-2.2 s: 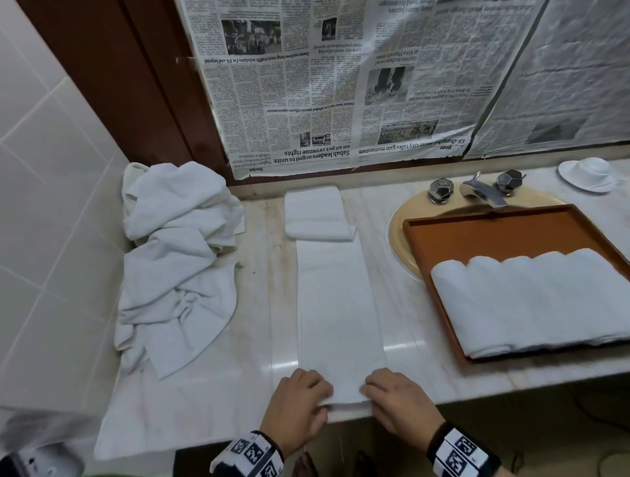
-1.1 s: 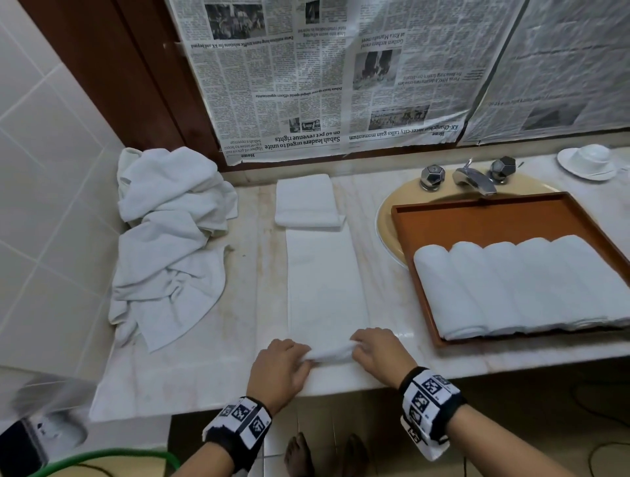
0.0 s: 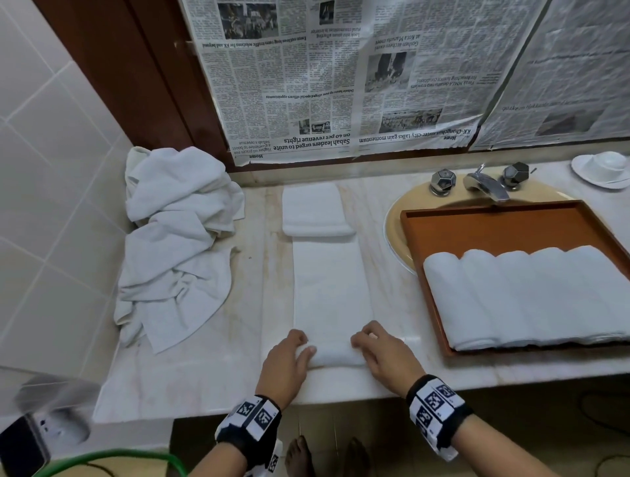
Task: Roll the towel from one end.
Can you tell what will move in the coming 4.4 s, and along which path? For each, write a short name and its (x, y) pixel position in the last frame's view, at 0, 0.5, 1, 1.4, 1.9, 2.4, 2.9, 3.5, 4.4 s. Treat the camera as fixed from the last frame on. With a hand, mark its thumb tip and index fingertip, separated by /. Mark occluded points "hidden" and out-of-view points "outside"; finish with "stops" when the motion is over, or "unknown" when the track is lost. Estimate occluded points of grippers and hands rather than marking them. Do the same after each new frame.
white hand towel: (329, 285) (328, 284) (327, 289) (325, 290) (324, 290) (325, 291) (324, 285) (327, 294) (333, 304)
left hand: (313, 345)/(308, 341) (331, 370)/(321, 351) (310, 346)/(305, 344) (319, 359)/(318, 348) (316, 354)/(310, 344) (315, 339)/(313, 329) (323, 332)/(314, 327) (327, 348)/(321, 332) (331, 341)/(329, 329)
right hand: (361, 348)/(354, 345) (356, 353)/(354, 344) (352, 346)/(354, 345) (350, 365)/(347, 348) (347, 338)/(350, 333) (349, 361)/(348, 339) (341, 349)/(343, 330) (343, 350)/(343, 337) (338, 360)/(346, 336)

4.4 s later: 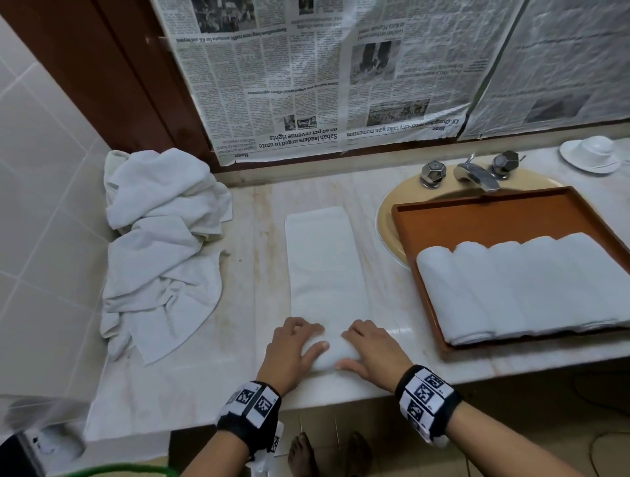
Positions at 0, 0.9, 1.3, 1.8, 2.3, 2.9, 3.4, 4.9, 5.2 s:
white hand towel: (327, 305) (329, 311) (328, 314) (329, 318) (334, 323) (336, 326) (336, 323) (340, 332) (339, 332)
left hand: (326, 343)/(323, 330) (336, 366)/(329, 334) (338, 361)/(330, 343) (333, 360)/(327, 349) (334, 360)/(324, 331) (335, 360)/(329, 328) (335, 356)/(323, 319) (340, 351)/(328, 322) (339, 351)/(327, 318)
right hand: (334, 361)/(341, 336) (341, 363)/(346, 344) (346, 366)/(345, 336) (345, 365)/(347, 330) (340, 351)/(352, 344) (343, 362)/(352, 342) (344, 349)/(347, 331) (347, 344)/(353, 321) (349, 356)/(352, 320)

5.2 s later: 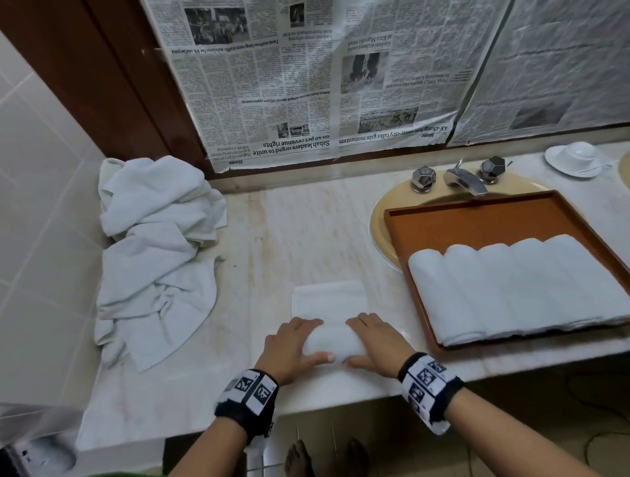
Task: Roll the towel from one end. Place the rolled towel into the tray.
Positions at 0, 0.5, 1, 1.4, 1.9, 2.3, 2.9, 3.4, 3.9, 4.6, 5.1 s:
white hand towel: (333, 334) (328, 323) (331, 320) (332, 317) (332, 319) outside (396, 291) (594, 256) outside outside outside
left hand: (334, 354)/(321, 321) (335, 335)/(323, 315) (331, 333)/(321, 307) (336, 332)/(325, 300) (333, 323)/(315, 319) (335, 348)/(311, 338) (397, 288)/(390, 269) (582, 259)/(585, 236) outside (613, 263)/(607, 235) (598, 279)/(591, 241)
right hand: (343, 358)/(346, 323) (340, 347)/(341, 309) (340, 349)/(348, 311) (332, 337)/(338, 314) (349, 336)/(350, 300) (348, 360)/(354, 328) (412, 317)/(421, 274) (611, 283)/(622, 247) outside outside (627, 289)/outside

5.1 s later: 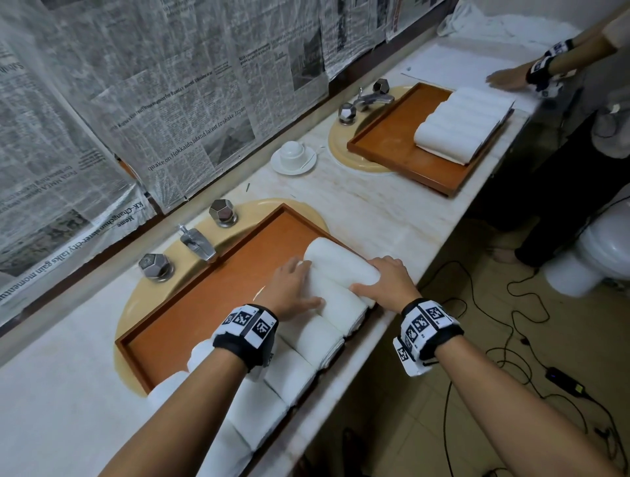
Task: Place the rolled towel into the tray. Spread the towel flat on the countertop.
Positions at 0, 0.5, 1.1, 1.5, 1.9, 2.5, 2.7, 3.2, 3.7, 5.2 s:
left hand: (324, 298)/(308, 258) (323, 297)/(304, 258) (307, 296)/(282, 257) (191, 380)/(164, 341) outside outside outside outside outside outside
right hand: (351, 287)/(365, 269) (356, 286)/(359, 261) (342, 280)/(351, 248) (224, 368)/(232, 314) outside outside outside outside outside outside

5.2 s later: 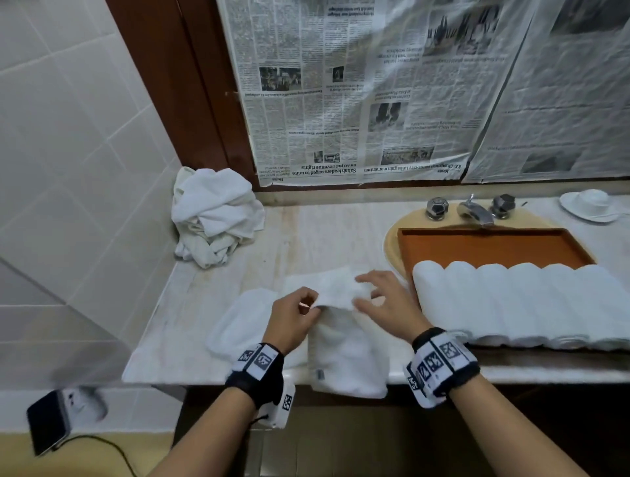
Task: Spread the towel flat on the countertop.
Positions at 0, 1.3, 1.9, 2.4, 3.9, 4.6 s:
white hand towel with small label: (320, 329) (304, 329) (333, 391) (340, 400) (314, 306) (318, 309)
left hand: (322, 306)/(319, 305) (257, 320)/(258, 317) (286, 375)/(290, 354) (294, 396)/(303, 391) (194, 189)/(194, 194) (235, 195)/(233, 199)
right hand: (356, 301)/(356, 281) (344, 306)/(338, 295) (357, 384)/(359, 385) (379, 360)/(377, 359) (396, 193)/(408, 195) (376, 190)/(376, 193)

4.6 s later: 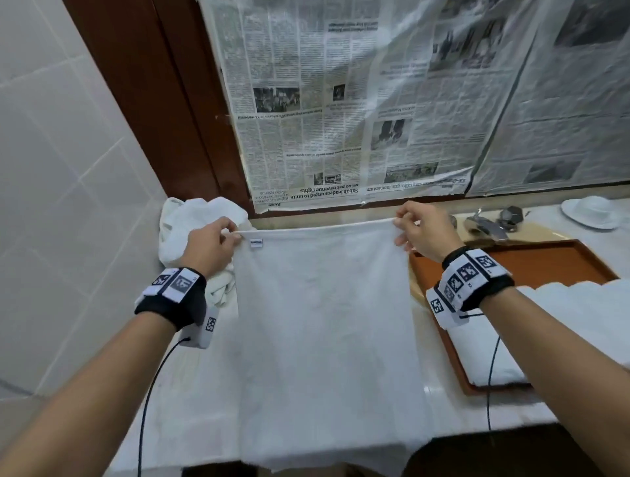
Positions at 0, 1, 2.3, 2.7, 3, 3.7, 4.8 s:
white hand towel with small label: (330, 344) (330, 359) (337, 364) stops
left hand: (237, 233)/(235, 238) (278, 249)/(266, 238) (283, 271)/(274, 259) (302, 292)/(294, 277) (325, 311)/(319, 297) (305, 337)/(299, 323) (304, 340)/(285, 320)
right hand: (397, 219)/(398, 222) (362, 240)/(366, 229) (362, 263)/(369, 250) (354, 283)/(359, 267) (339, 318)/(344, 318) (359, 333)/(362, 313) (380, 330)/(390, 311)

